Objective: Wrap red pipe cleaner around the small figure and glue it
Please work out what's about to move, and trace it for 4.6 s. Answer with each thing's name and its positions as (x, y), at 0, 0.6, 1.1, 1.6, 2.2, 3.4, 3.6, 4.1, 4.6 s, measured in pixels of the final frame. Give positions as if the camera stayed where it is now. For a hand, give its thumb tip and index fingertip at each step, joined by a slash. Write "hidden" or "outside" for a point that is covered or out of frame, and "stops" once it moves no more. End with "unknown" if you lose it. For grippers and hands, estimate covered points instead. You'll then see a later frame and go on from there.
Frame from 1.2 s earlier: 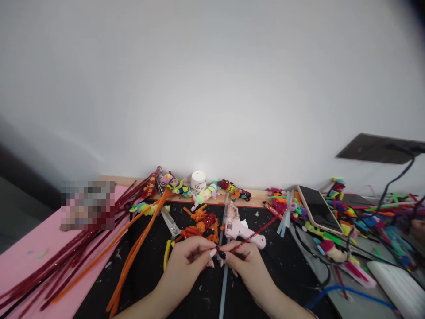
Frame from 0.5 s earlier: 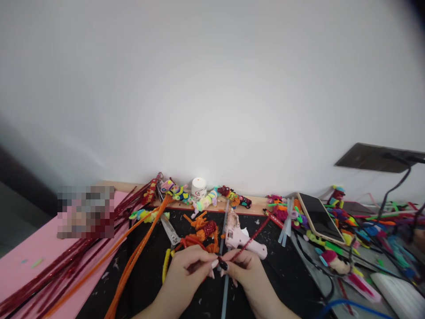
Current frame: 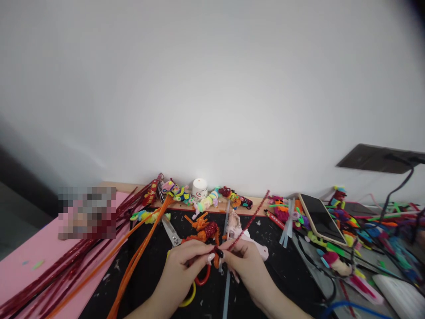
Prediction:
red glitter pipe cleaner with small dark piece at its end: (243, 231) (241, 237) (242, 236) (227, 224) (236, 229) (262, 255) (259, 253) (246, 247) (248, 246)
left hand: (210, 255)/(216, 252) (210, 256)/(214, 257) (209, 257)/(213, 260) (216, 261)/(213, 259) (217, 259)/(212, 256) (211, 256)/(209, 244) stops
right hand: (216, 249)/(216, 253) (219, 257)/(216, 258) (217, 259)/(217, 259) (222, 249)/(224, 265) (221, 254)/(224, 277) (217, 258)/(212, 275) (217, 256)/(214, 277) (215, 258)/(220, 284) (215, 257)/(218, 282)

